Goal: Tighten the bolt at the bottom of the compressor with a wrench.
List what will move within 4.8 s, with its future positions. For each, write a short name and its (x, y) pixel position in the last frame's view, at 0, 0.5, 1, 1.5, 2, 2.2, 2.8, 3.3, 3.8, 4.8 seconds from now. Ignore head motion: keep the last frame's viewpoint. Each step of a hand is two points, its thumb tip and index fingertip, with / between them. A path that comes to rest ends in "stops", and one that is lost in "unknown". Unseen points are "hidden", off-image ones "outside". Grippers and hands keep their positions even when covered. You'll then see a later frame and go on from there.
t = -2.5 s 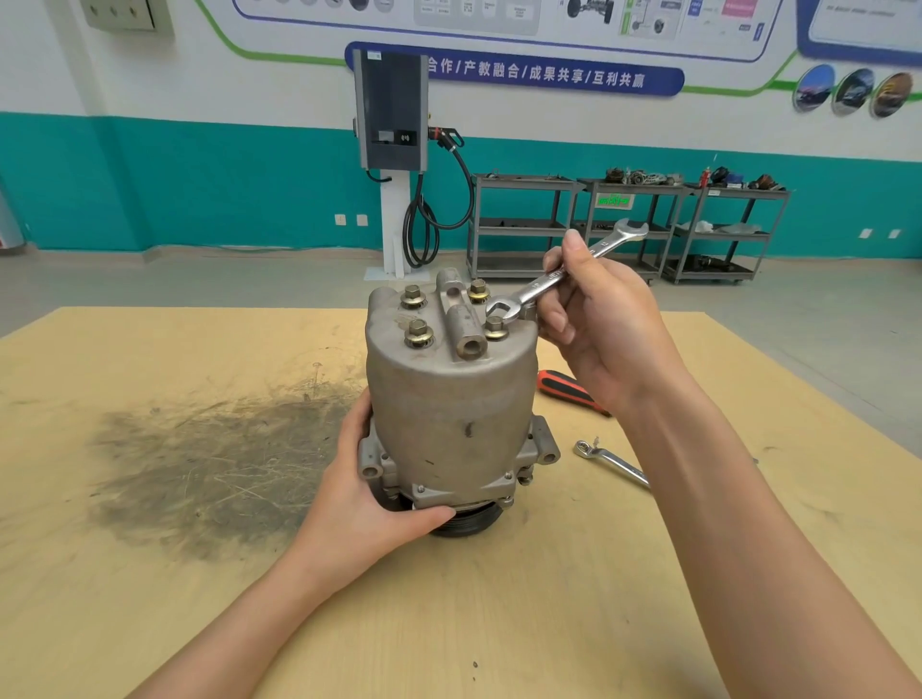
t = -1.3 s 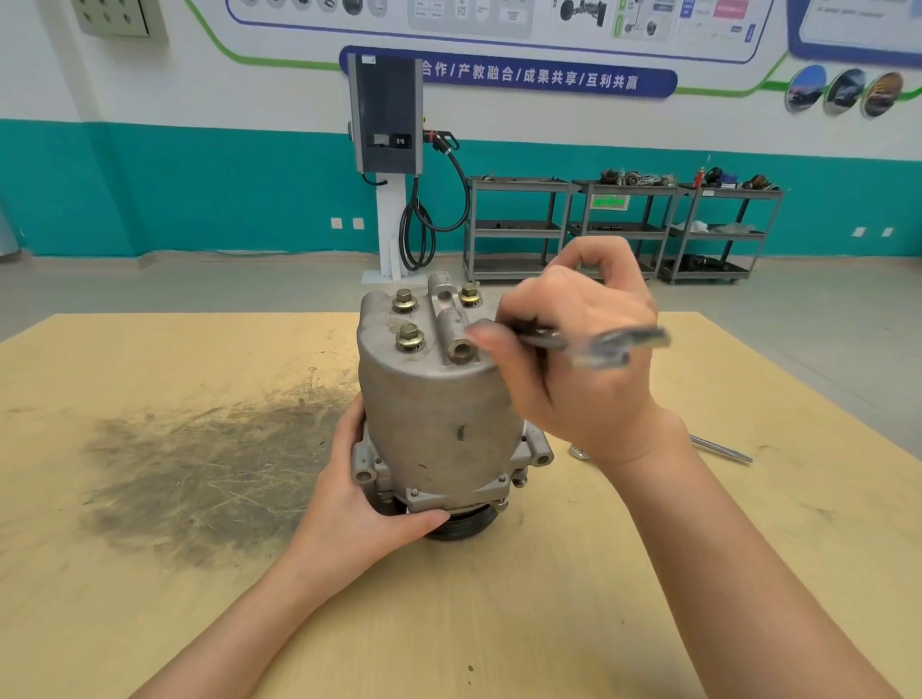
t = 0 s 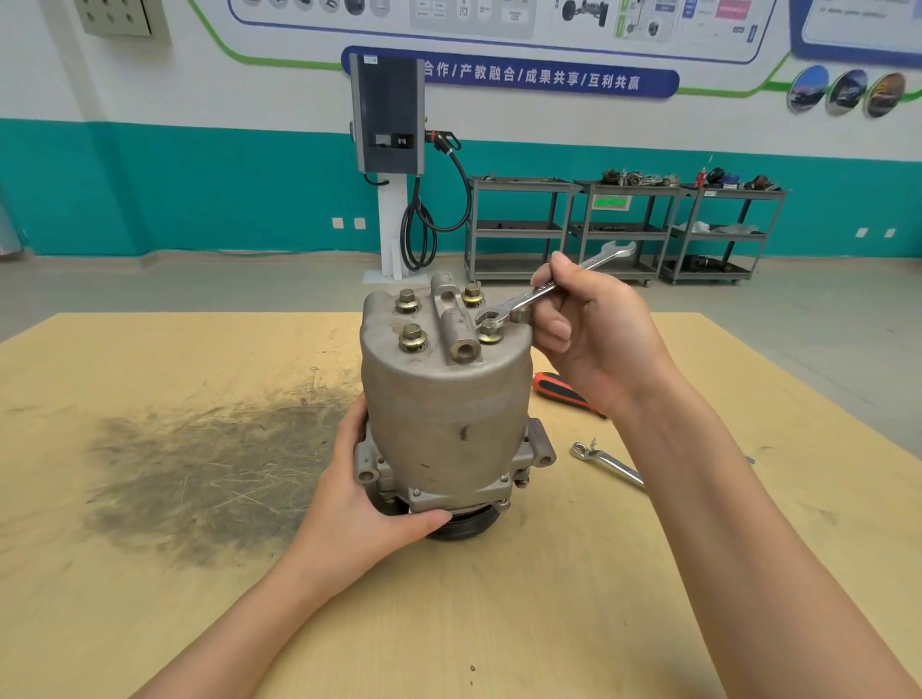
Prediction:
silver open-end wrench: (556, 284) (552, 287) (595, 264) (605, 328) (603, 259) (586, 266) (572, 270) (576, 267) (609, 249) (600, 248)
right hand: (551, 261)/(534, 285) (544, 262)/(534, 285) (575, 235)/(557, 272) (520, 287)/(528, 309) (602, 225)/(564, 268) (584, 229)/(550, 271) (570, 237)/(539, 277) (571, 232)/(543, 272) (573, 220)/(556, 266) (599, 209)/(557, 260)

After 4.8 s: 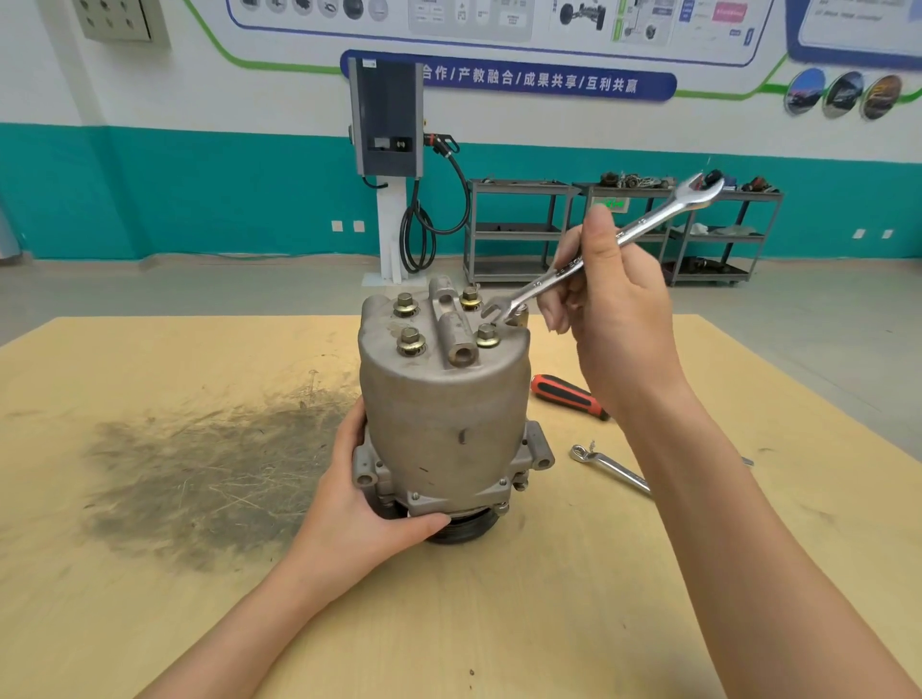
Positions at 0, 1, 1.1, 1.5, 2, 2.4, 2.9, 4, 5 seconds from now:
silver open-end wrench: (598, 251) (620, 272) (617, 296) (633, 254) (592, 268) (627, 311) (616, 266) (600, 289) (595, 284)
right hand: (596, 212)/(554, 263) (576, 228)/(562, 279) (543, 255)/(535, 300) (621, 205)/(569, 268) (597, 216)/(554, 277) (571, 244)/(552, 308) (605, 214)/(570, 282) (602, 243)/(560, 300) (593, 235)/(556, 293)

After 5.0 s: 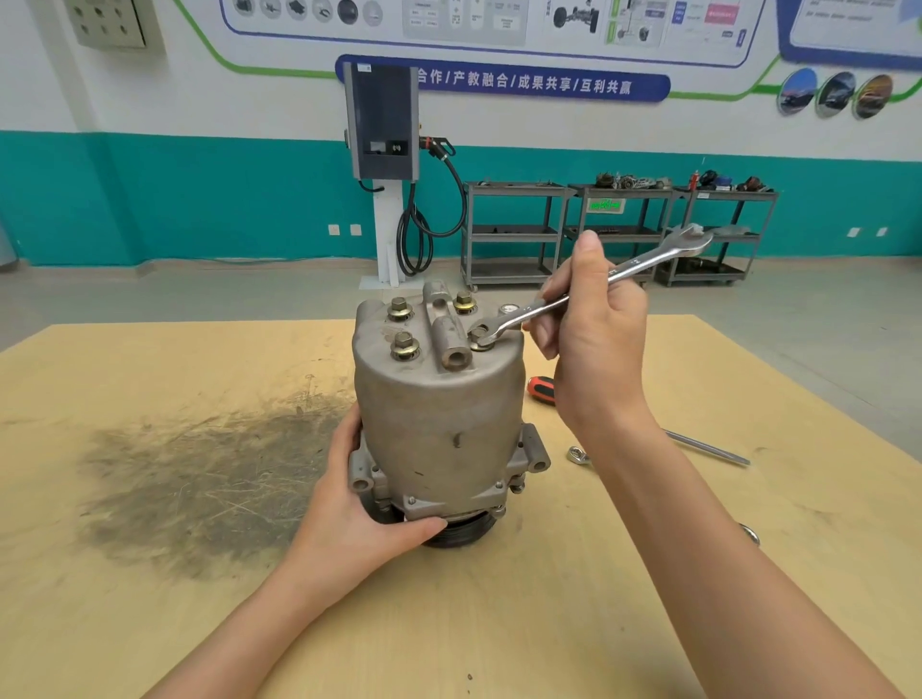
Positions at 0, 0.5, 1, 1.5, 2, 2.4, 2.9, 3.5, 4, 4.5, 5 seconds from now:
silver open-end wrench: (588, 287) (635, 330) (596, 290) (636, 302) (597, 287) (646, 298) (571, 290) (646, 286) (579, 295) (635, 288) (604, 295)
right hand: (585, 238)/(549, 297) (604, 254)/(547, 316) (593, 240)/(551, 299) (610, 233)/(551, 305) (594, 238)/(547, 301) (634, 234)/(571, 299) (577, 243)/(543, 295) (642, 227)/(575, 297) (587, 247)/(543, 300) (638, 230)/(568, 296) (601, 240)/(545, 306)

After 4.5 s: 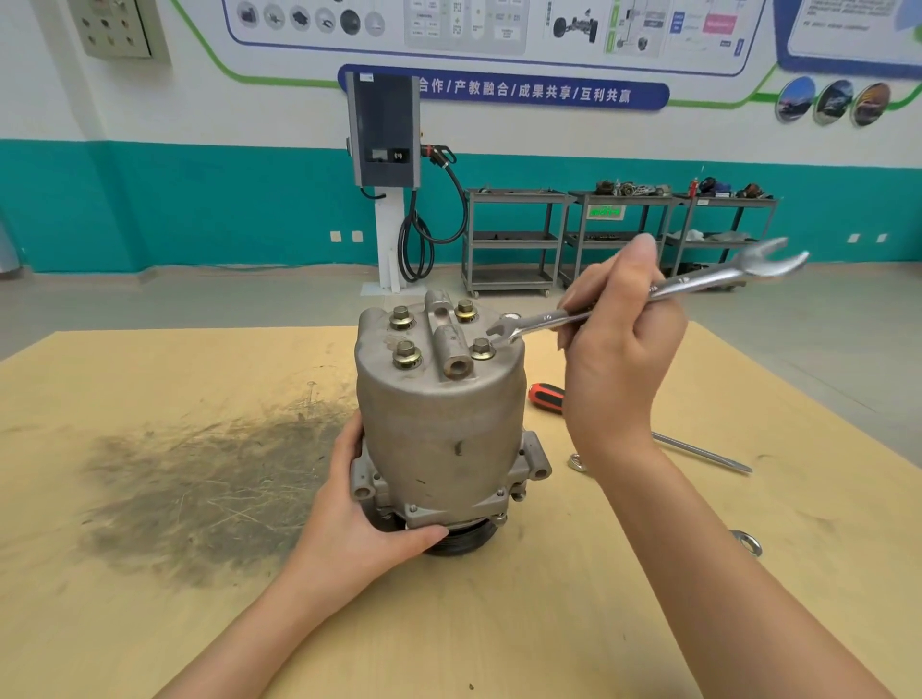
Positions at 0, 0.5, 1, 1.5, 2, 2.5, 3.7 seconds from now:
silver open-end wrench: (634, 297) (603, 304) (618, 289) (598, 348) (597, 296) (609, 305) (559, 345)
brass-colored hex bolt: (483, 349) (482, 348) (481, 348) (483, 349) (483, 348) (482, 348) (443, 355)
left hand: (453, 540)/(378, 404) (450, 539)/(375, 406) (446, 540)/(373, 407) (448, 538)/(378, 406) (447, 542)/(372, 407) (447, 543)/(371, 409) (402, 536)/(353, 403)
right hand: (636, 240)/(568, 304) (601, 249)/(545, 314) (618, 234)/(559, 300) (559, 266)/(533, 332) (603, 245)/(553, 303) (597, 252)/(558, 311) (509, 281)/(491, 350)

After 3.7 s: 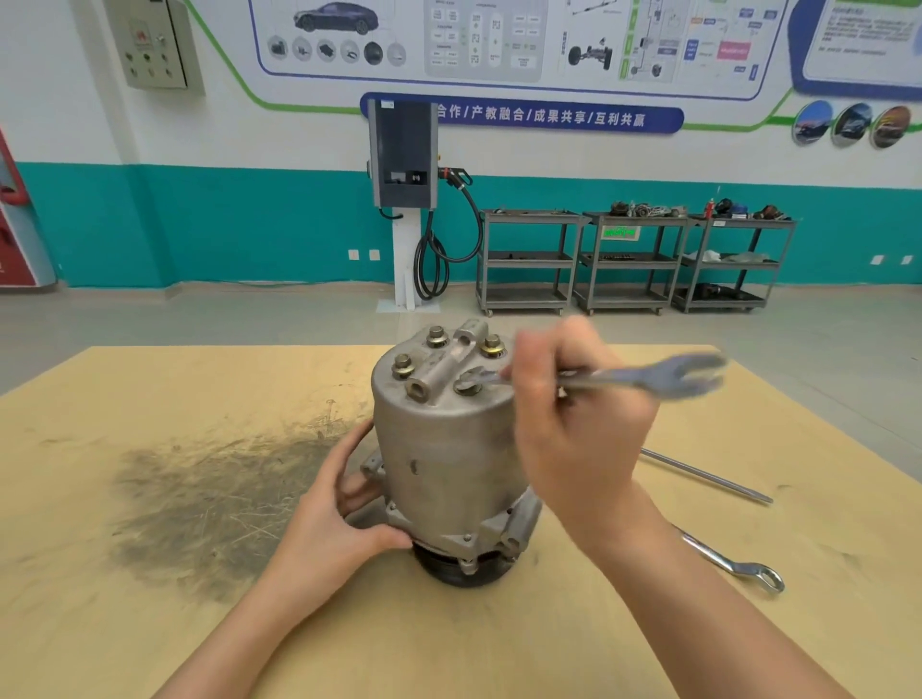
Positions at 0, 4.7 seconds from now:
silver open-end wrench: (579, 379) (461, 445)
brass-colored hex bolt: (467, 383) (426, 376)
left hand: (420, 558)/(375, 425) (468, 542)/(405, 425)
right hand: (533, 320)/(513, 380) (380, 397)/(417, 424)

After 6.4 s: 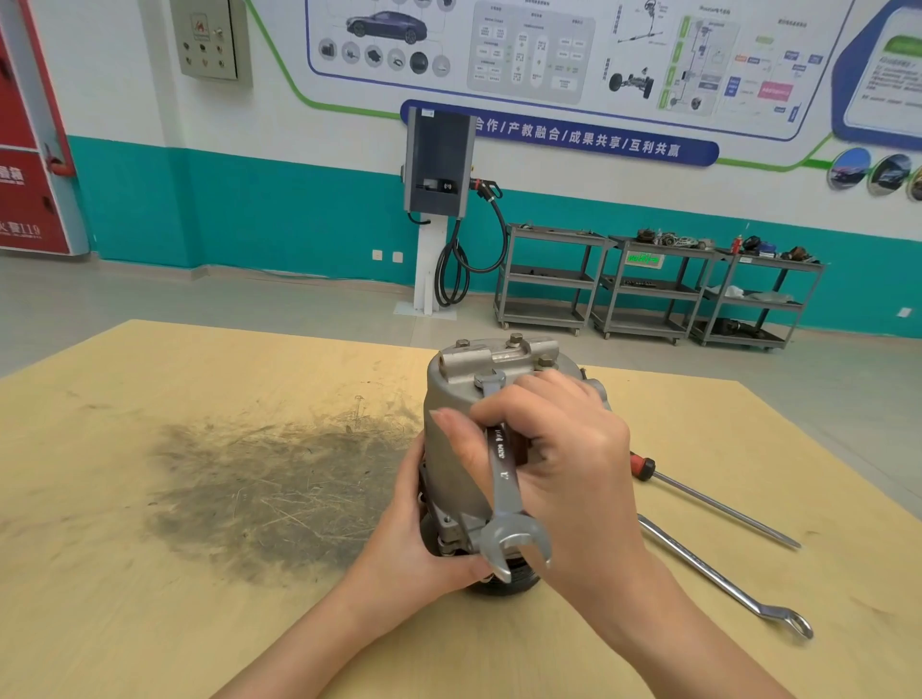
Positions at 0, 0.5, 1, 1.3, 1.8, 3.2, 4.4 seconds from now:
silver open-end wrench: (488, 468) (488, 467) (509, 455) (517, 457) (517, 457) (697, 314) (606, 362)
left hand: (505, 562)/(443, 422) (485, 569)/(459, 443) (499, 562)/(440, 420) (502, 565)/(436, 417) (497, 567)/(440, 422) (501, 546)/(438, 423) (489, 532)/(444, 424)

